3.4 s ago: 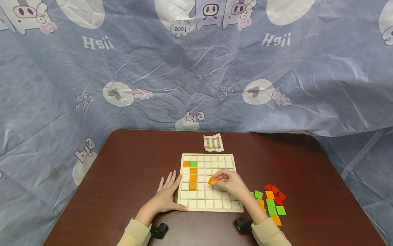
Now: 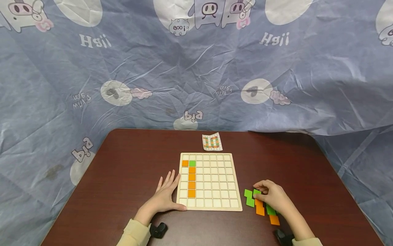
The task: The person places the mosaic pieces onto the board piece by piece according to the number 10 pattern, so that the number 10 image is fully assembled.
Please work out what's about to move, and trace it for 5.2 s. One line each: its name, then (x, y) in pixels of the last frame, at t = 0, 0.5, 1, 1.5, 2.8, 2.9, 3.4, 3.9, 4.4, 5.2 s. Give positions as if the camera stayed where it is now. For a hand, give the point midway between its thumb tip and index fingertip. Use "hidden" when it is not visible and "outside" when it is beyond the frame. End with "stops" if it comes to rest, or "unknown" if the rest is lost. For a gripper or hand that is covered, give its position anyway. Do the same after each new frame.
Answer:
green square tile: (257, 193) (258, 195) (258, 194) (240, 186) (189, 186) (187, 187) (183, 192) stops
right hand: (258, 193) (259, 196) (259, 195) (241, 187) (191, 186) (189, 187) (187, 191) (188, 193) (195, 189) (241, 181)

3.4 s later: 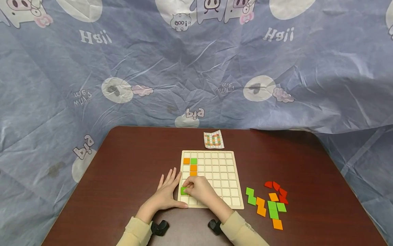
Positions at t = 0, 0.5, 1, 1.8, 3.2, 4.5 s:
green square tile: (250, 191) (250, 191) (250, 191) (250, 191) (250, 193) (229, 180)
right hand: (188, 190) (190, 191) (197, 187) (243, 179) (253, 195) (232, 182)

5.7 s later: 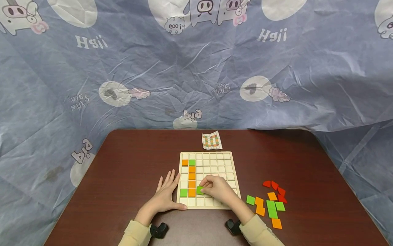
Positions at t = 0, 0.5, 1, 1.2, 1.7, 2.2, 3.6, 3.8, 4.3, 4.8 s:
right hand: (205, 190) (204, 192) (204, 191) (206, 188) (223, 181) (242, 182) (252, 200) stops

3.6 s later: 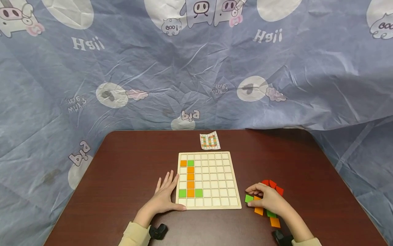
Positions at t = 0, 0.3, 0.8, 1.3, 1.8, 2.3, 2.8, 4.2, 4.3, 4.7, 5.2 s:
green square tile: (249, 199) (249, 199) (249, 198) (248, 195) (240, 183) (223, 171) (207, 167) (205, 170) stops
right hand: (250, 199) (250, 200) (252, 201) (251, 199) (243, 186) (228, 172) (213, 167) (212, 168) (214, 168) (227, 168) (242, 176)

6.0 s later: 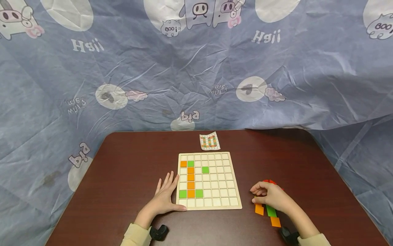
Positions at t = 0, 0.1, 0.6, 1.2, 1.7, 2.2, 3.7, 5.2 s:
orange square tile: (258, 201) (258, 201) (258, 200) (256, 197) (240, 182) (220, 176) (206, 177) (206, 177)
right hand: (256, 198) (257, 200) (259, 203) (256, 200) (241, 184) (223, 177) (210, 177) (251, 199)

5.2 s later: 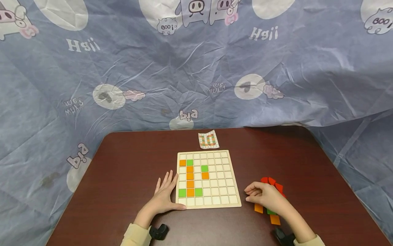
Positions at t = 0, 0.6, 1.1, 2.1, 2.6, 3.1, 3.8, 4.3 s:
orange square tile: (259, 208) (259, 207) (259, 208) (225, 182) (209, 181) (206, 182) stops
right hand: (250, 197) (258, 210) (261, 212) (230, 185) (214, 182) (210, 183) (210, 183) (218, 180)

